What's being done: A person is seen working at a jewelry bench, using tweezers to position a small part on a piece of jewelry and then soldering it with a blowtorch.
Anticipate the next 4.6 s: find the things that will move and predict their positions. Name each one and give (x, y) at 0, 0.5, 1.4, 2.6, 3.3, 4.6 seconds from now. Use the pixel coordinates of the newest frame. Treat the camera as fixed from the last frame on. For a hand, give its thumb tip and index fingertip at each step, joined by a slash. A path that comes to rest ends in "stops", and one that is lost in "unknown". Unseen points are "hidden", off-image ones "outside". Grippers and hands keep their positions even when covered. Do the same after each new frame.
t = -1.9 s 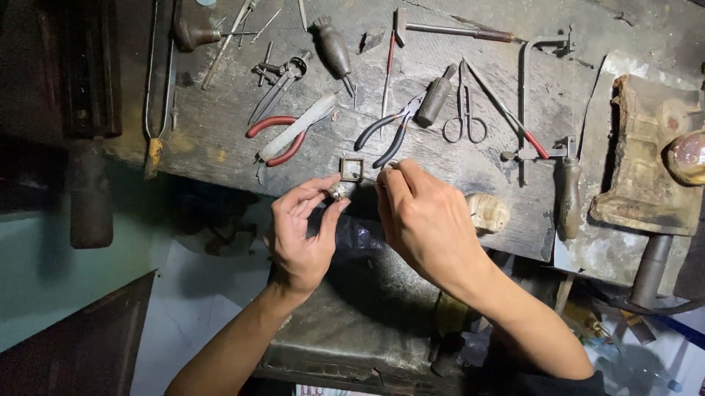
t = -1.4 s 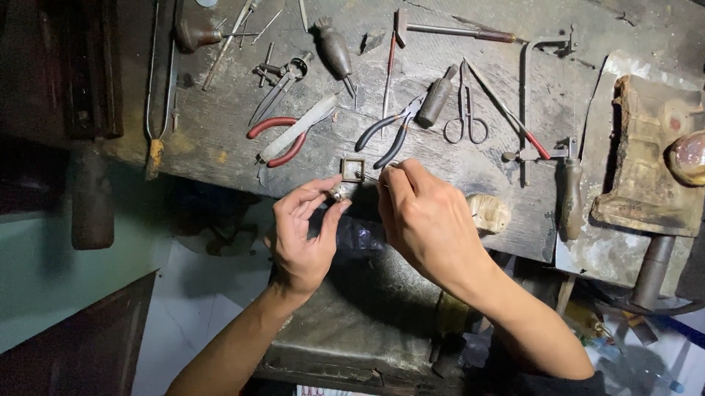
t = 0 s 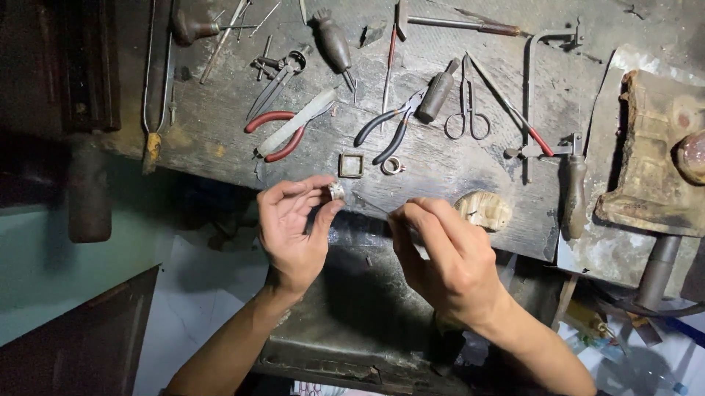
silver ring with setting: (336, 191) (344, 196) (345, 196) (347, 198) (348, 199) (353, 203)
left hand: (340, 200)/(302, 184) (349, 206)/(308, 183) (350, 207)/(311, 184) (347, 209)/(310, 186) (351, 210)/(313, 183) (352, 214)/(314, 185)

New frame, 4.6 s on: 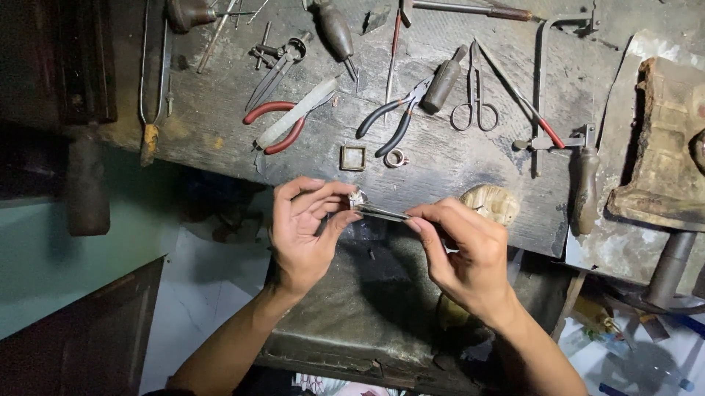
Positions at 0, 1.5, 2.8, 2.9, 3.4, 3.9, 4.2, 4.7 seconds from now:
silver ring with setting: (357, 199) (359, 203) (606, 285) (613, 287) (600, 269) (600, 271) (615, 272) (683, 244)
steel tweezers: (392, 216) (412, 207) (477, 143) stops
left hand: (356, 210)/(317, 180) (357, 214)/(323, 187) (601, 300)/(605, 269) (609, 304)/(614, 268) (603, 289)/(600, 249) (592, 286)/(590, 245) (605, 283)/(611, 248) (597, 298)/(613, 263)
right hand: (410, 216)/(403, 217) (435, 207)/(424, 207) (616, 310)/(633, 301) (623, 313)/(636, 304) (612, 296)/(610, 286) (630, 295)/(629, 291) (628, 286)/(644, 289) (694, 255)/(704, 253)

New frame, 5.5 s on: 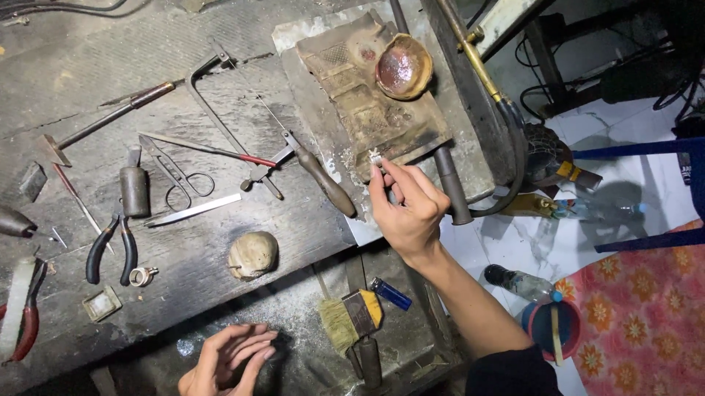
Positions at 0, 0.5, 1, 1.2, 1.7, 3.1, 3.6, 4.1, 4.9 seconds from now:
steel tweezers: (196, 210) (196, 210) (196, 210) (196, 210) (208, 207) (156, 192) stops
brass blowtorch: (474, 57) (474, 57) (474, 57) (474, 57) (474, 57) (474, 57) (474, 57) (473, 52) (564, 207)
jeweler's saw with wooden handle: (298, 151) (298, 151) (298, 151) (298, 151) (288, 151) (230, 135) stops
metal cylinder with flat tip: (134, 191) (134, 191) (134, 191) (134, 191) (140, 181) (104, 189) stops
left hand: (272, 346)/(250, 328) (268, 349)/(247, 331) (271, 354)/(248, 335) (264, 362)/(253, 360) (173, 254)/(169, 241) unknown
right hand: (376, 168)/(382, 158) (377, 168)/(383, 159) (376, 170)/(388, 158) (370, 189)/(383, 174) (291, 182)/(299, 163) (462, 365)/(453, 324) (508, 303)/(488, 276) (466, 73)/(483, 69) (428, 351)/(428, 350)

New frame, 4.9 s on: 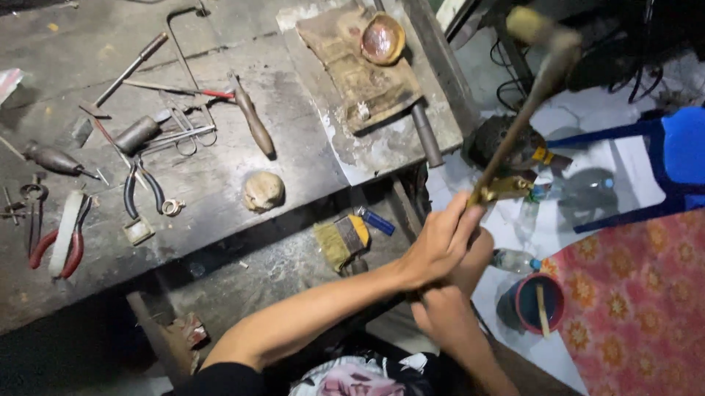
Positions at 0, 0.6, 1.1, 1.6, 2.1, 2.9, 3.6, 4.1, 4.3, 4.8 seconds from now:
brass blowtorch: (509, 143) (432, 100) (442, 147) (449, 152) (448, 163) (420, 176) (428, 174) (427, 168) (429, 165) (419, 167)
blue lighter: (377, 221) (423, 253) (468, 112) (438, 71) (428, 80) (380, 251) stops
left hand: (475, 215)/(470, 223) (426, 155)/(441, 153) (439, 216)/(429, 192) (446, 222)/(445, 197) (450, 228)/(448, 208) (437, 235)/(431, 219) (442, 233)/(437, 213) stops
right hand: (412, 287)/(412, 286) (427, 273)/(429, 264) (458, 118)/(448, 127) (421, 81)/(431, 52) (414, 86)/(418, 71) (408, 213)/(396, 208) (420, 197)/(423, 188) (420, 191)/(427, 172) (420, 203)/(430, 180) (411, 194)/(429, 162)

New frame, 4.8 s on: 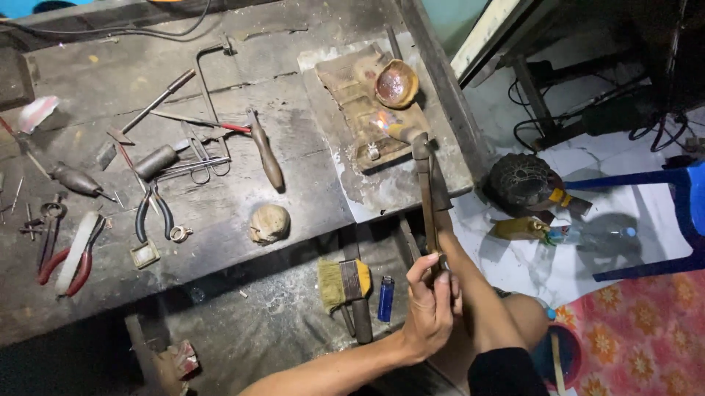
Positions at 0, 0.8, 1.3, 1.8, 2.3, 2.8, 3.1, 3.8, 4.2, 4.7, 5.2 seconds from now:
brass blowtorch: (427, 209) (445, 229) (446, 215) (442, 217) (438, 214) (437, 217) (438, 218) (439, 220) (442, 217) (446, 220) (492, 224)
left hand: (445, 276)/(440, 256) (470, 295)/(461, 270) (446, 321)/(435, 263) (319, 299)/(347, 288) (302, 306)/(329, 298) (330, 314)/(312, 310) (331, 317)/(306, 316) stops
right hand: (421, 227)/(441, 195) (484, 284)/(482, 262) (452, 265)/(458, 251) (461, 260)/(467, 251) (458, 255)/(462, 247) (455, 256)/(459, 248) (456, 255)/(460, 247) (457, 256)/(460, 249) (461, 253)/(464, 247) (462, 261)/(466, 253) (492, 268)/(498, 264)

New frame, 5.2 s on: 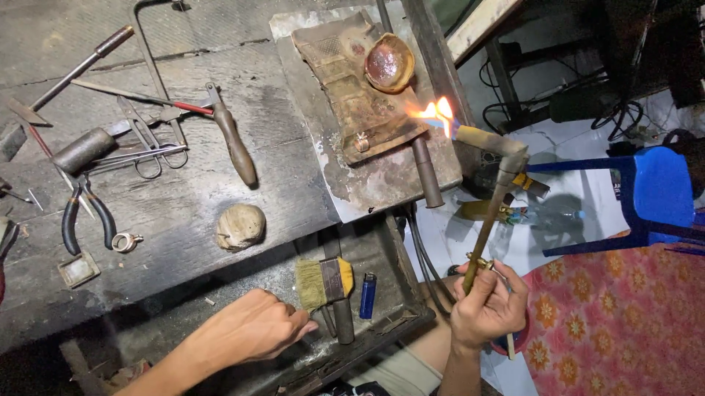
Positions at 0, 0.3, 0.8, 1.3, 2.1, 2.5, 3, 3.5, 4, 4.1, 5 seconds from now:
brass blowtorch: (488, 223) (475, 227) (453, 227) (441, 228) (443, 225) (440, 225) (443, 223) (440, 224) stops
left hand: (314, 327)/(282, 327) (314, 327)/(282, 328) (314, 326)/(283, 327) (314, 331)/(284, 330) (315, 333)/(284, 332) (315, 333)/(281, 332) (313, 328)/(281, 327) (312, 326)/(283, 327) (324, 377)/(337, 343) (324, 364)/(336, 354) unknown
right hand: (487, 269)/(493, 265) (479, 273)/(485, 267) (465, 272)/(469, 266) (455, 272)/(460, 264) (458, 271)/(462, 262) (454, 268)/(460, 260) (460, 268)/(464, 260) (458, 266)/(461, 259) (458, 265)/(462, 257) stops

